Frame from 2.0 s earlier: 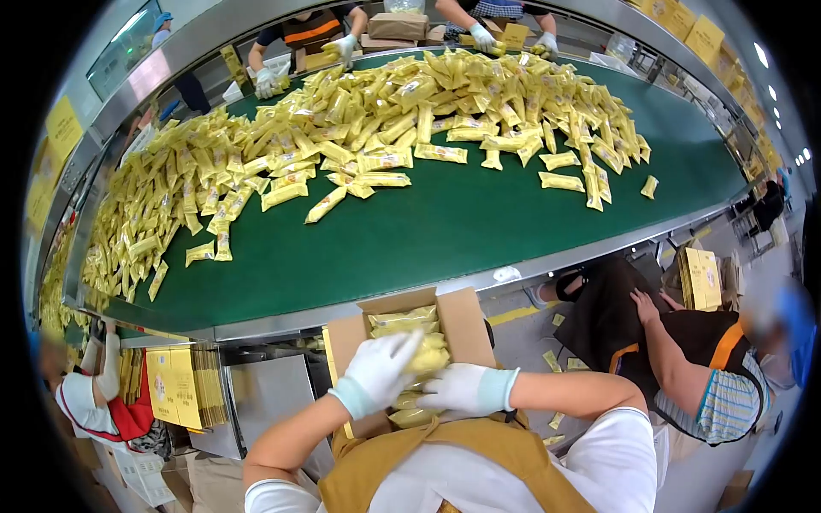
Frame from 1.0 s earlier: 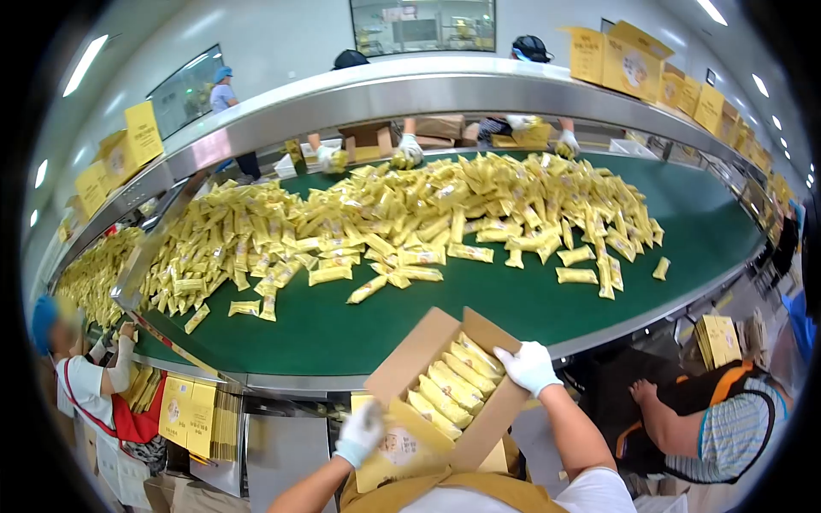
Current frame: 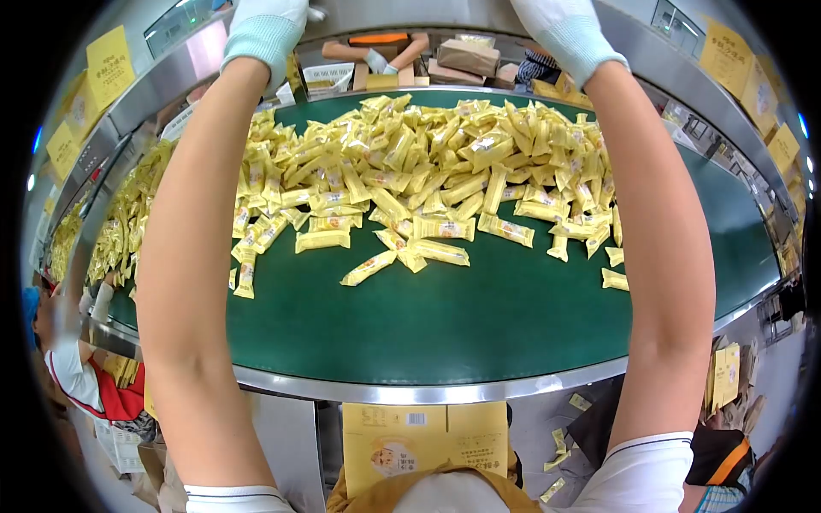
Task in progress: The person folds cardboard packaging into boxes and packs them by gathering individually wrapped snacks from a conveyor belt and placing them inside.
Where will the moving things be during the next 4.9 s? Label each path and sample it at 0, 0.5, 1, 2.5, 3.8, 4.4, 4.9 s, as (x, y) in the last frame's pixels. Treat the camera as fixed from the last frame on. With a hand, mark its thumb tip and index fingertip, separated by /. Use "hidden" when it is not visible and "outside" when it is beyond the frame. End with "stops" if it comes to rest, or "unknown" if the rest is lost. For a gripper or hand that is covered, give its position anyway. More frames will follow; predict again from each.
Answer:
yellow cardboard box: (425, 442) (425, 442) (425, 442) (430, 481) (492, 493) (451, 496) (432, 481)
heap of yellow wrapped snacks: (430, 205) (428, 209) (430, 237) (424, 282) stops
left hand: outside (362, 192)/(343, 184) (419, 215)/(395, 211) (302, 458)/(331, 435) (438, 483)/(452, 462) outside/(466, 461) (433, 509)/(424, 442)
right hand: outside (514, 184)/(523, 182) (452, 196)/(464, 196) (539, 448)/(546, 416) outside/(492, 466) (467, 467)/(473, 404) (530, 402)/(532, 382)

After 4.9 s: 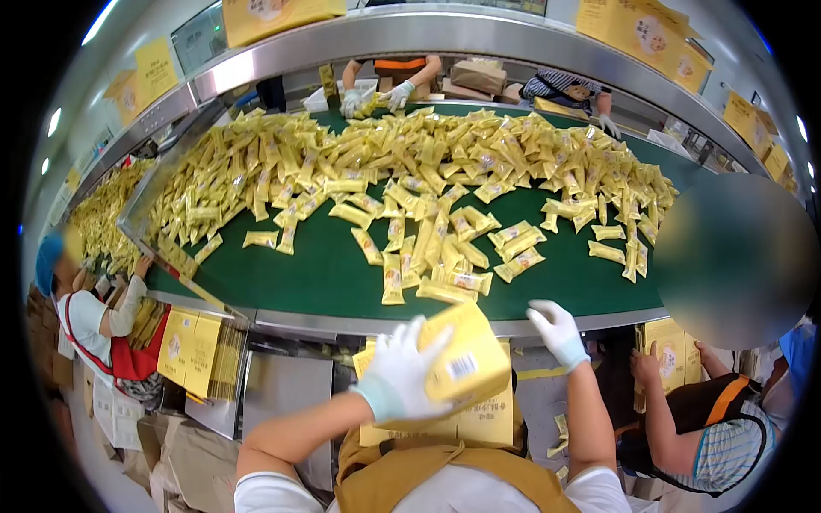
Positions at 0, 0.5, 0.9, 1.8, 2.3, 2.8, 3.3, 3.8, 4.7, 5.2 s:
yellow cardboard box: (449, 363) (470, 372) (452, 384) stops
heap of yellow wrapped snacks: (436, 250) (436, 250) (436, 250) (448, 230) (430, 208) (430, 208) hidden hidden hidden hidden
bunch of yellow wrapped snacks: hidden hidden hidden hidden (430, 296) (446, 273) (379, 249) (389, 250) (363, 279) (351, 277)
bunch of yellow wrapped snacks: hidden hidden hidden (510, 245) (504, 288) (500, 286) (500, 232) (512, 251) (437, 272) (460, 292)
left hand: (448, 401)/(443, 324) (428, 379)/(435, 377) (420, 374)/(413, 366) (444, 275)/(437, 249) (422, 311)/(427, 278) (443, 289)/(445, 269) (389, 257)/(370, 256) (385, 264)/(381, 246) (372, 304)/(352, 265) (354, 303)/(341, 267)
right hand: (528, 318)/(529, 307) (509, 360)/(540, 319) (466, 383)/(502, 332) (498, 245)/(506, 229) (501, 319)/(504, 289) (506, 294)/(503, 275) (510, 248)/(511, 228) (526, 260)/(526, 249) (450, 294)/(446, 262) (470, 317)/(467, 285)

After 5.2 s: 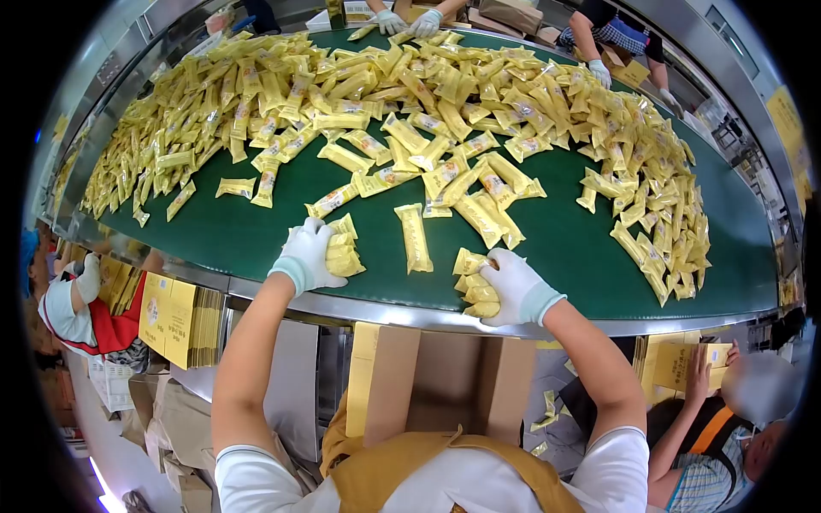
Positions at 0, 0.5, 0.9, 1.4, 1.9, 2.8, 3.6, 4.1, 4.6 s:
bunch of yellow wrapped snacks: (340, 248) (354, 255) (354, 253) (312, 274) (350, 343) (406, 357) (456, 377) (454, 359) (454, 359)
bunch of yellow wrapped snacks: (477, 282) (531, 273) (534, 282) (574, 340) (437, 401) (422, 411) (423, 424) (443, 404) (443, 404)
left hand: (341, 283)/(328, 232) (358, 286)/(345, 237) (363, 282)/(339, 220) (282, 257)/(309, 235) (272, 324)/(354, 292) (333, 325)/(416, 302) (457, 383)/(479, 346) (451, 385)/(465, 361) (458, 220)/(454, 186)
right hand: (485, 316)/(486, 273) (523, 301)/(539, 262) (527, 309)/(557, 253) (606, 328)/(575, 303) (452, 428)/(434, 374) (438, 424)/(419, 388) (432, 436)/(432, 404) (486, 410)/(480, 394) (481, 197)/(496, 170)

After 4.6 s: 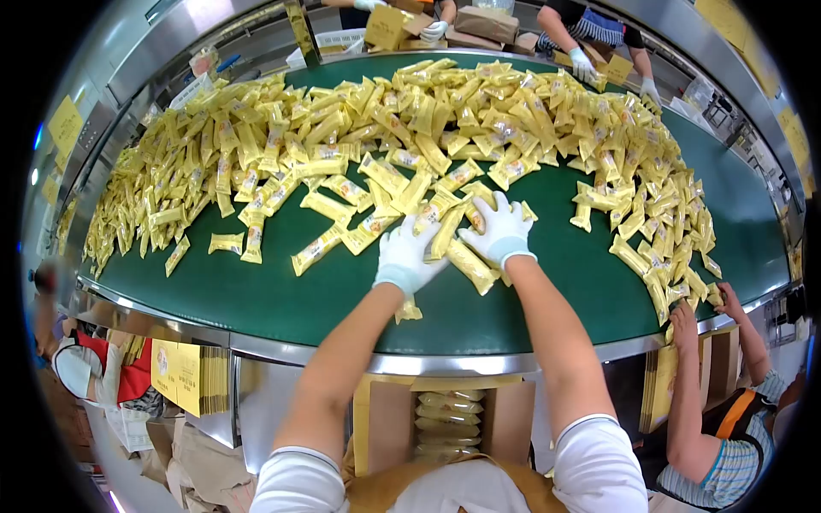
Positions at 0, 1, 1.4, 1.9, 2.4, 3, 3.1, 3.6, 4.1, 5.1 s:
bunch of yellow wrapped snacks: hidden (448, 285) (424, 299) (434, 260) (441, 302) (433, 238) (450, 257) (463, 302) (452, 308) (469, 444)
bunch of yellow wrapped snacks: hidden (534, 300) (471, 316) (513, 308) (518, 319) (511, 272) (511, 291) (500, 306) (506, 301) (436, 460)
left hand: (444, 262)/(437, 227) (450, 305)/(451, 267) (420, 322)/(410, 290) (427, 267)/(432, 259) (440, 334)/(429, 273) (450, 267)/(420, 241) (462, 289)/(430, 249) (463, 337)/(476, 274) (453, 344)/(443, 269) (464, 460)/(468, 401)
right hand: (466, 235)/(479, 203) (543, 328)/(555, 306) (491, 328)/(494, 311) (535, 322)/(534, 307) (525, 355)/(546, 302) (509, 309)/(534, 268) (510, 326)/(527, 279) (504, 338)/(512, 272) (505, 336)/(526, 270) (436, 458)/(421, 436)

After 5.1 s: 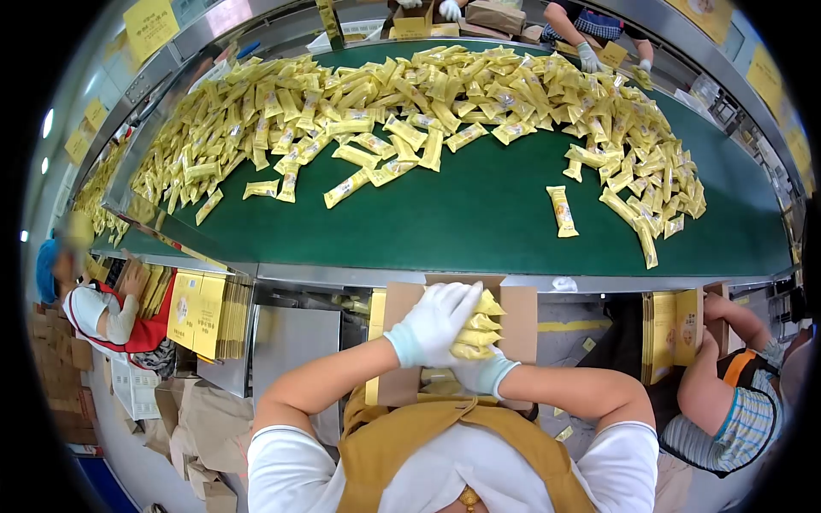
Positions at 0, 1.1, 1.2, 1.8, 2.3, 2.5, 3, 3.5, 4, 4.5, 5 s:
bunch of yellow wrapped snacks: (477, 326) (460, 313) stops
bunch of yellow wrapped snacks: (445, 378) (457, 360) stops
yellow wrapped snack: hidden hidden hidden (431, 250) (416, 257) (383, 252) (326, 298) (351, 318) (336, 307) (505, 308) (605, 509)
small bunch of yellow wrapped snacks: hidden hidden hidden hidden (522, 204) (510, 214) (506, 223) (505, 223) (505, 223) (488, 222) (488, 222)
left hand: (473, 352)/(475, 279) (392, 152)/(372, 138) (421, 154)/(403, 137) (423, 258)/(433, 223) (396, 264)/(400, 251) (377, 258)/(375, 250) (311, 301)/(326, 302) (325, 318)/(343, 292) (327, 312)/(332, 307) (463, 314)/(481, 298) (444, 282)/(435, 265)
right hand: (446, 369)/(432, 347) (529, 166)/(549, 148) (486, 153)/(501, 133) (494, 242)/(497, 203) (528, 229)/(535, 202) (514, 232)/(523, 208) (513, 241)/(519, 218) (513, 240)/(520, 218) (512, 241)/(519, 218) (517, 327)/(517, 290) (608, 511)/(604, 511)

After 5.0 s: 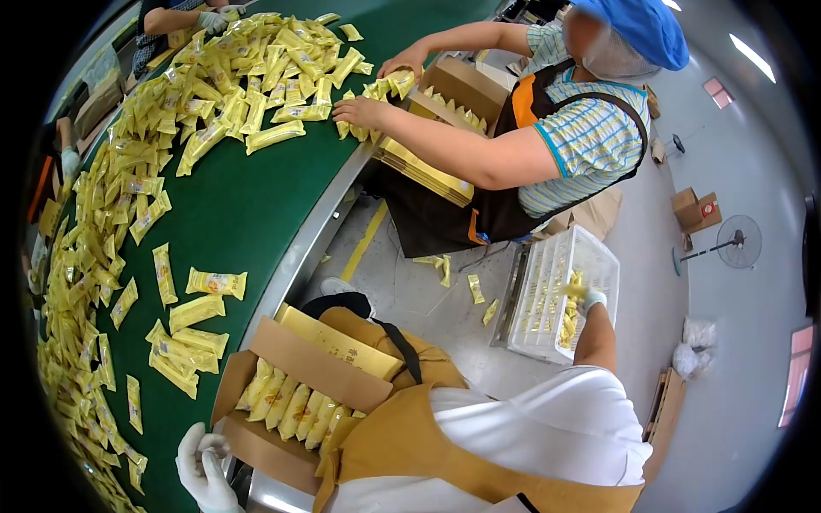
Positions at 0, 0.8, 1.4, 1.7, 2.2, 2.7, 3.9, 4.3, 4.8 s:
yellow cardboard box: (298, 404) (298, 404) (298, 404) (298, 404) (298, 404) (298, 404) (303, 407) (302, 406) (266, 333)
small bunch of yellow wrapped snacks: hidden (166, 349) (158, 339) (162, 340) (168, 365) (172, 408) (288, 412) hidden hidden
small bunch of yellow wrapped snacks: (196, 310) (195, 296) (180, 315) (191, 275) (207, 282) (208, 293) (326, 423) hidden hidden
left hand: (209, 444)/(199, 424) (177, 356)/(155, 349) (168, 343)/(143, 348) (172, 340)/(159, 352) (180, 379)/(161, 378) (184, 413)/(161, 413) (351, 424)/(286, 400) (299, 455)/(249, 442) (316, 399)/(251, 395)
right hand: (578, 290)/(576, 291) (216, 305)/(199, 271) (200, 319)/(193, 297) (213, 276)/(205, 260) (226, 290)/(214, 263) (213, 299)/(208, 270) (267, 391)/(251, 370) (259, 382)/(257, 365) (261, 288)/(265, 272)

